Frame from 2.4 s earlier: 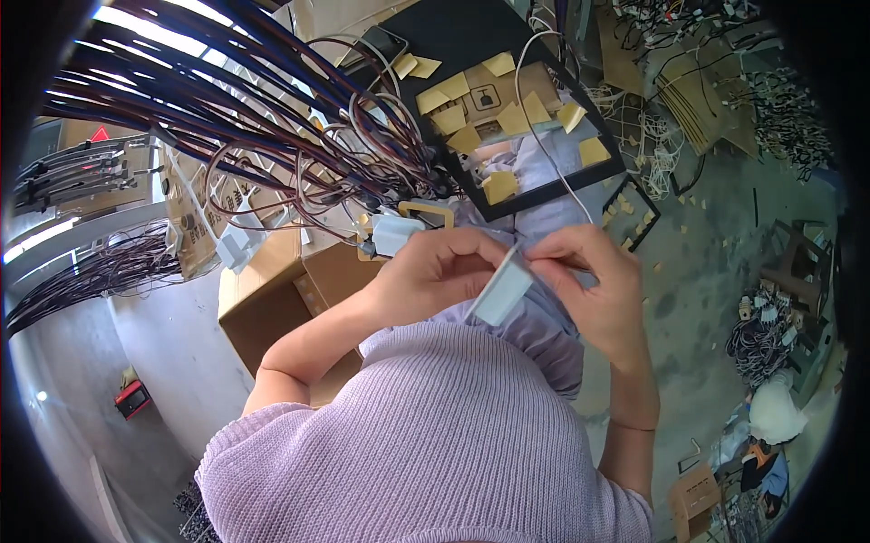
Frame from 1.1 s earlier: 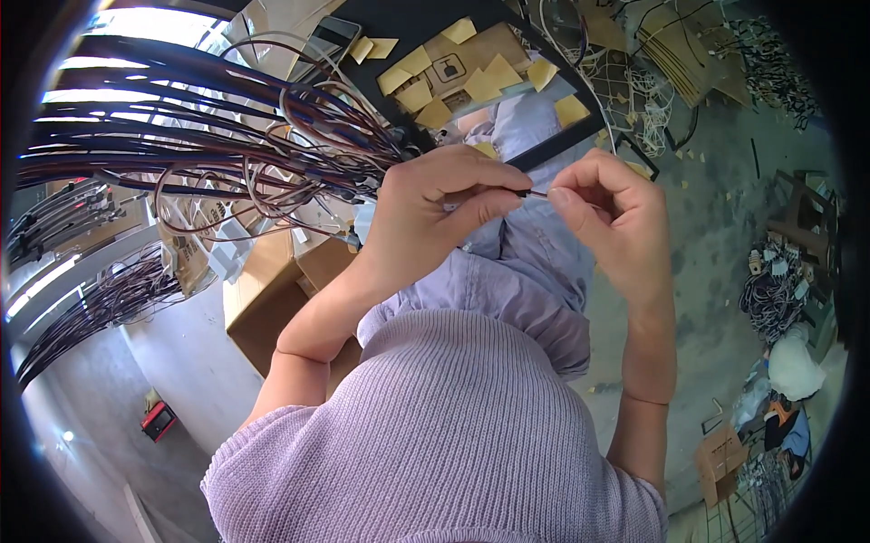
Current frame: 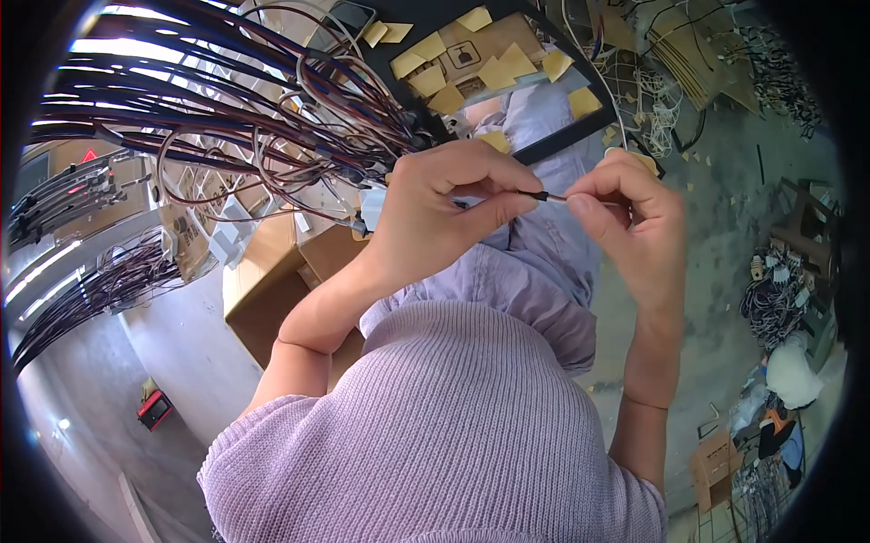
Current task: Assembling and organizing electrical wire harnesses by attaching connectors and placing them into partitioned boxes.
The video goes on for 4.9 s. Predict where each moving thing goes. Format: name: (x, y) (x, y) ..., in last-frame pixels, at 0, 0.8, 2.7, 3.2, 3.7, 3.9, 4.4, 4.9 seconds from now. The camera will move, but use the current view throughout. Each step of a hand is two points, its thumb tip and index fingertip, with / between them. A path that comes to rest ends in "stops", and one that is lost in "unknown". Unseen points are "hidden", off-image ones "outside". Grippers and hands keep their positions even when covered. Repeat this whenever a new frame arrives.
white plastic cover with yellow rim: (644, 164) (629, 156) (607, 177) (612, 157) (612, 155) (612, 154) (607, 138) (609, 137)
wire harness with white and brown leads: (555, 197) (537, 209) (541, 228) (564, 205) (526, 16) (560, 107) (541, 88) (546, 82)
left hand: (522, 209)/(532, 182) (440, 115)/(584, 183) (502, 210)/(575, 215) (511, 229)/(564, 195) (520, 138)/(521, 125) (514, 95)/(515, 85) (493, 73)/(496, 63) (497, 68)/(499, 58)
right hand: (577, 205)/(585, 202) (559, 210)/(570, 204) (579, 234)/(582, 222) (596, 201)/(599, 192) (536, 111)/(537, 106) (504, 3)/(500, 3) outside (516, 12)/(513, 5)

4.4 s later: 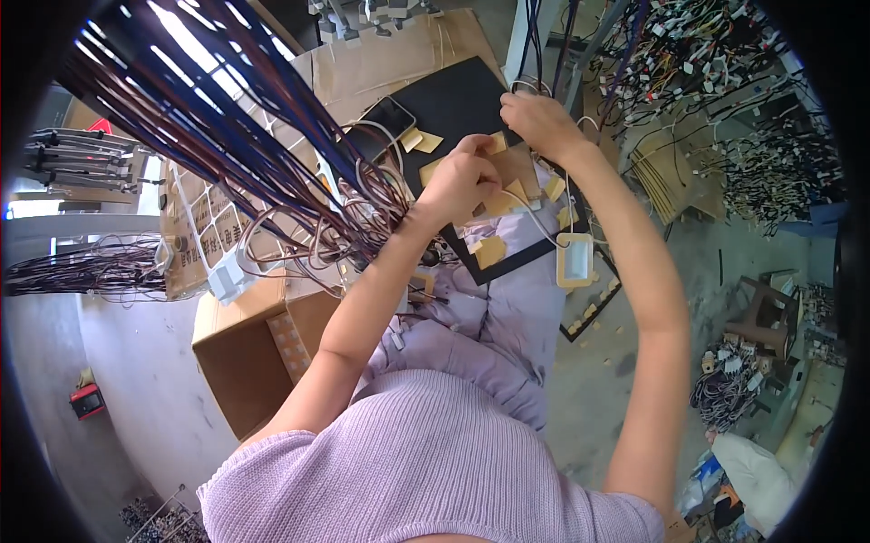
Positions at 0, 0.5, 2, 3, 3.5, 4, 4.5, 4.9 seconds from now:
white plastic cover with yellow rim: (575, 259) (577, 258) (577, 258) hidden hidden (553, 292) (549, 297) (500, 339)
wire harness with white and brown leads: (530, 212) (534, 206) (556, 206) (538, 181) (530, 183) (519, 180) (519, 207) (513, 254)
black foam pad: hidden (528, 151) (550, 285) (525, 251) (521, 250) (493, 266) (474, 286) (444, 307)
left hand: (494, 193)/(498, 184) (498, 187)/(501, 179) (526, 283)/(526, 278) (504, 243)/(495, 237) (506, 257)/(517, 234) (492, 252)/(506, 237) (462, 289)/(461, 285) (506, 321)/(529, 319)
right hand: (517, 121)/(515, 120) (525, 140)/(524, 133) (554, 291)/(564, 270) (515, 274)/(534, 272) (518, 268)/(534, 247) (506, 264)/(520, 255) (487, 293)/(500, 294) (408, 390)/(409, 373)

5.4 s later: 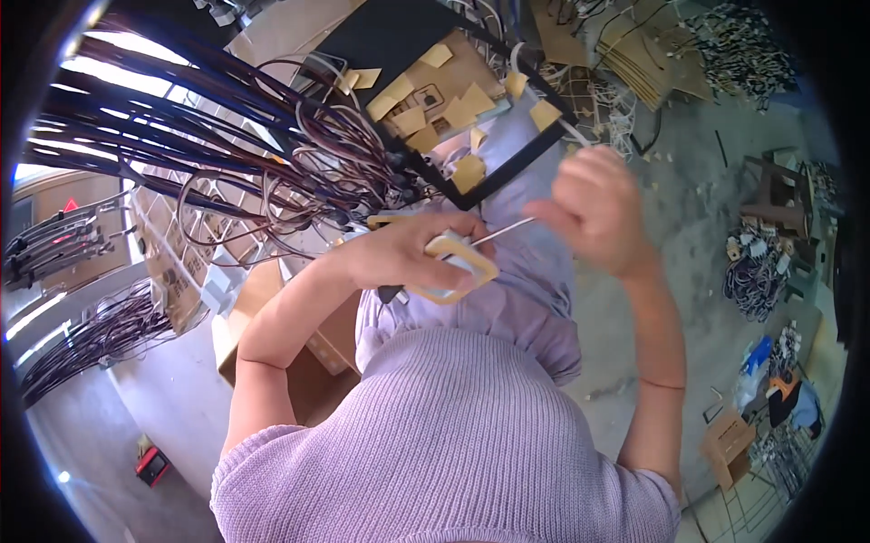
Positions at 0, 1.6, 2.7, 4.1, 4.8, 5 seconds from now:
white plastic cover with yellow rim: (451, 267) (421, 214) (401, 280) (484, 295) (503, 249) (489, 195)
wire harness with white and brown leads: (506, 229) (479, 114) (471, 249) (546, 203) (528, 207) (506, 220)
black foam pad: (390, 292) hidden hidden (520, 275) (493, 172) (485, 147)
left hand: (479, 289)/(493, 265) (446, 197)/(462, 200) (446, 294)/(465, 269) (489, 283)/(511, 248) (508, 234)/(518, 204) (494, 171)/(499, 150)
right hand: (519, 225)/(570, 214) (461, 279)/(452, 256) (491, 253)/(497, 246) (537, 292)/(545, 272) (563, 231)/(576, 224) (512, 256)/(548, 252)

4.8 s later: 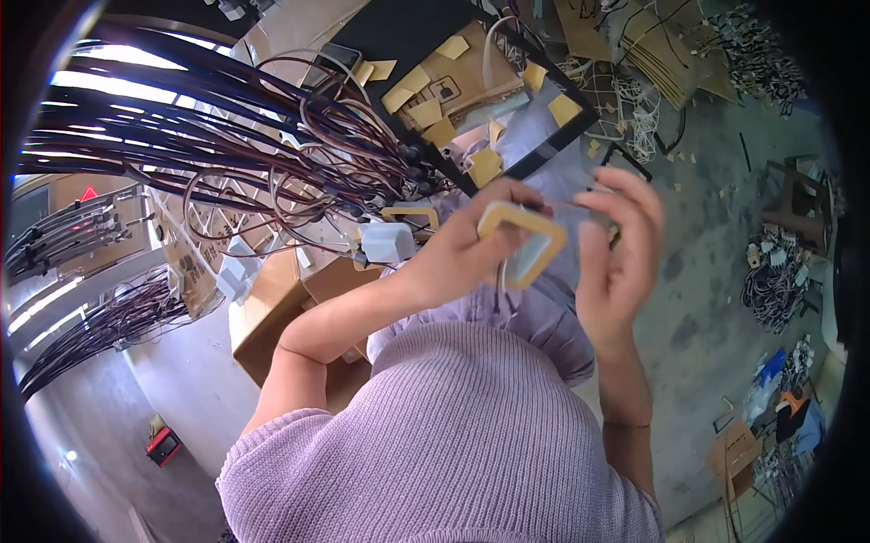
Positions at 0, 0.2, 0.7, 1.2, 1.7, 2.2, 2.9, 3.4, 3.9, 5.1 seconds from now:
white plastic cover with yellow rim: (521, 244) (508, 189) (518, 173) (496, 314) (454, 313) (410, 310) (373, 279) stops
wire harness with white and brown leads: (544, 204) (521, 215) (528, 198) (588, 272) (567, 383) (208, 387) (692, 192) (515, 267) hidden hidden
black foam pad: (508, 167) (501, 140) (504, 143) hidden hidden hidden hidden hidden hidden hidden
white plastic cover with yellow rim: (234, 278) (234, 278) (234, 278) (234, 278) (234, 278) (234, 278) (234, 278) (234, 278) (235, 234) (202, 324)
wire harness with white and brown leads: hidden hidden hidden hidden hidden hidden hidden hidden (420, 247) (386, 196)
left hand: (522, 230)/(534, 199) (510, 165)/(516, 143) (518, 143)/(531, 142) (494, 328)/(526, 295) (550, 296)/(575, 270) (98, 409)/(89, 408) (635, 271)/(643, 281) (484, 292)/(476, 282) (258, 237)/(229, 217) (215, 299)/(209, 281)
right hand: (578, 230)/(591, 223) (526, 253)/(562, 251) (526, 241)/(536, 213) (722, 201)/(684, 181) (564, 420)/(558, 399) outside (757, 128)/(747, 114) (524, 278)/(532, 224) (337, 331)/(337, 320) (261, 253)/(261, 245)

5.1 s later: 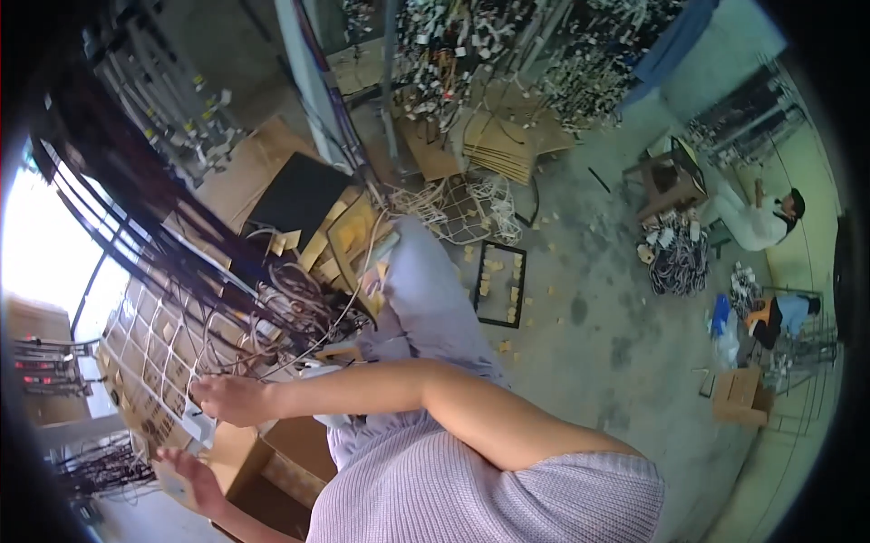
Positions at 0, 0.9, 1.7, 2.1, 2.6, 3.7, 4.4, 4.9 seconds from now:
white plastic cover with yellow rim: (174, 482) (374, 406) (379, 255) (383, 263) (398, 296) (435, 334) hidden hidden
wire harness with white and brown leads: (313, 346) (550, 247) (456, 255) (446, 273) (483, 270) (424, 345) (411, 316) (416, 318)
left hand: (181, 458)/(172, 441) (370, 379)/(388, 389) (387, 268)/(369, 252) (394, 275)/(383, 257) (397, 296)/(399, 280) (421, 351)/(424, 338) (394, 330)/(389, 304) (397, 327)/(403, 317)
right hand: (219, 409)/(217, 402) (613, 180)/(604, 162) (448, 259)/(451, 250) (442, 278)/(440, 264) (451, 308)/(442, 299) (432, 365)/(410, 316) (426, 315)/(428, 313) (428, 321)/(427, 319)

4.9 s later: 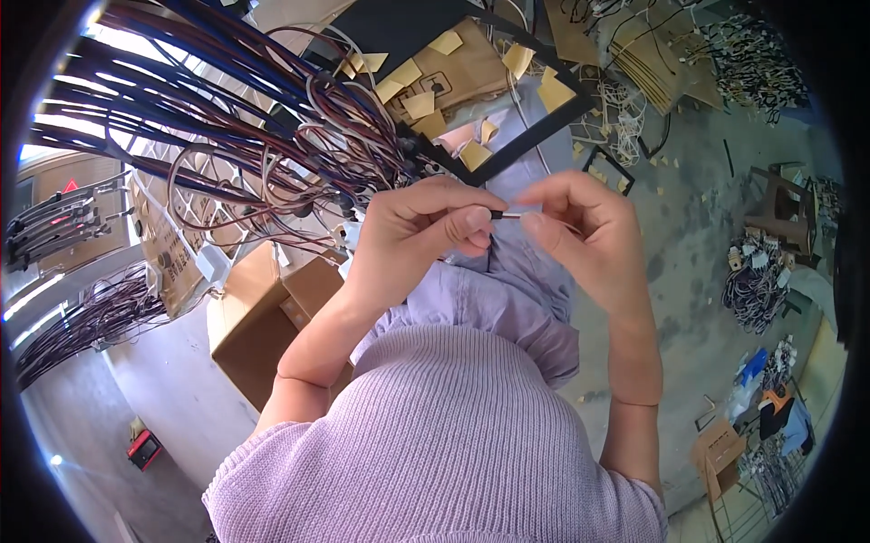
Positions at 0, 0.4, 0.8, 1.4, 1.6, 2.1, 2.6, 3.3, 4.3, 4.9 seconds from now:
white plastic cover with yellow rim: hidden hidden hidden hidden (591, 191) (556, 199) (533, 204) (514, 195) stops
wire harness with white and brown leads: (514, 214) (509, 240) (505, 245) (516, 228) (521, 240) (499, 88) (465, 140) (460, 131) stops
left hand: (484, 218)/(497, 207) (436, 165)/(547, 212) (411, 163)/(556, 217) (458, 225)/(533, 218) (469, 259)/(535, 229) (487, 174)/(486, 164) (424, 133)/(420, 122) stops
right hand: (528, 227)/(527, 221) (524, 242)/(534, 237) (528, 248)/(541, 248) (576, 227)/(577, 217) (570, 235)/(574, 224) (494, 142)/(501, 136) (396, 66)/(394, 61) (409, 55)/(402, 53) (402, 53)/(403, 48) (404, 75)/(401, 59)

